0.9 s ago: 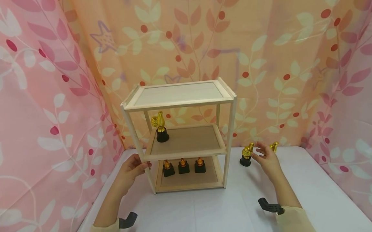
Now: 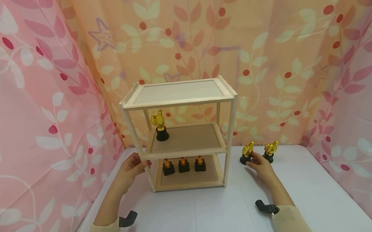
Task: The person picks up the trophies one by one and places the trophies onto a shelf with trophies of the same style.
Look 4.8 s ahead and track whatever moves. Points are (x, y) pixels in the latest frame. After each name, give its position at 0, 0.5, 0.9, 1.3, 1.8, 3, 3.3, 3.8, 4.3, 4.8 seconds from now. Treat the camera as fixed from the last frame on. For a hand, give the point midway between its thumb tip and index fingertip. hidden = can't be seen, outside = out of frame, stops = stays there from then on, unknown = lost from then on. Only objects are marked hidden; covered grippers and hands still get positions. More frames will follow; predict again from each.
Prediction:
gold thumbs-up trophy with black base: (246, 153) (245, 155) (245, 156) (246, 156) (246, 152) (254, 136) (255, 134) (256, 132) (254, 133) (238, 141)
right hand: (249, 158) (247, 159) (246, 159) (247, 159) (247, 155) (254, 142) (255, 141) (258, 139) (254, 141) (239, 149)

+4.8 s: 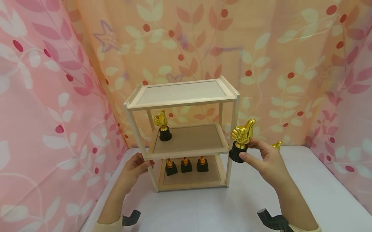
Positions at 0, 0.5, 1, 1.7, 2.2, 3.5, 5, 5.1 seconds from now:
gold thumbs-up trophy with black base: (241, 141) (220, 145) (201, 141) (190, 128) (185, 124) (182, 124) stops
right hand: (242, 149) (221, 154) (202, 148) (191, 134) (186, 128) (183, 127) (190, 127) (190, 128)

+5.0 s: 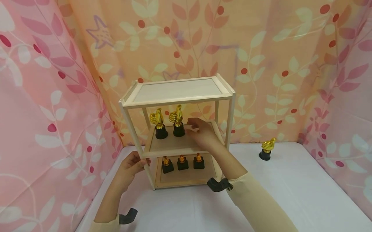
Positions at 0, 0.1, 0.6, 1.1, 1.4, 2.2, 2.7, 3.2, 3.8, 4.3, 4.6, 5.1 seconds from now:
right hand: (186, 125) (187, 126) (195, 138) (216, 148) (229, 146) (263, 131) (272, 132) (277, 137) (277, 143) (270, 151) (269, 153) (267, 155)

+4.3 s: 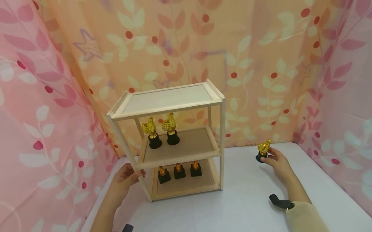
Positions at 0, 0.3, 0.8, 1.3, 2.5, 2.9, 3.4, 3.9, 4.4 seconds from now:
gold thumbs-up trophy with black base: (263, 151) (263, 152) (262, 154) (260, 153) (254, 135) (255, 132) (254, 131) (253, 133) (246, 137)
right hand: (266, 153) (265, 155) (264, 157) (262, 156) (257, 140) (257, 137) (257, 138) (254, 140) (247, 144)

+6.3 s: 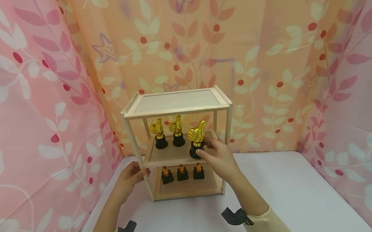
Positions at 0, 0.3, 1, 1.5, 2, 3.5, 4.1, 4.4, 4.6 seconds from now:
gold thumbs-up trophy with black base: (197, 140) (195, 136) (195, 130) stops
right hand: (198, 146) (196, 142) (196, 135) (198, 133) (197, 133) (196, 134) (198, 138) (199, 141) (199, 143)

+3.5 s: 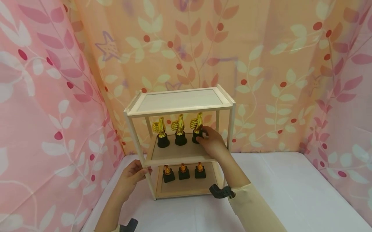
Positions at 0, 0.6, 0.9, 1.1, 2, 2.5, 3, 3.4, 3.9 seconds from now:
right hand: (198, 133) (200, 137) (201, 140) (202, 142) (219, 156) (236, 156) (253, 151) (251, 152) (249, 151)

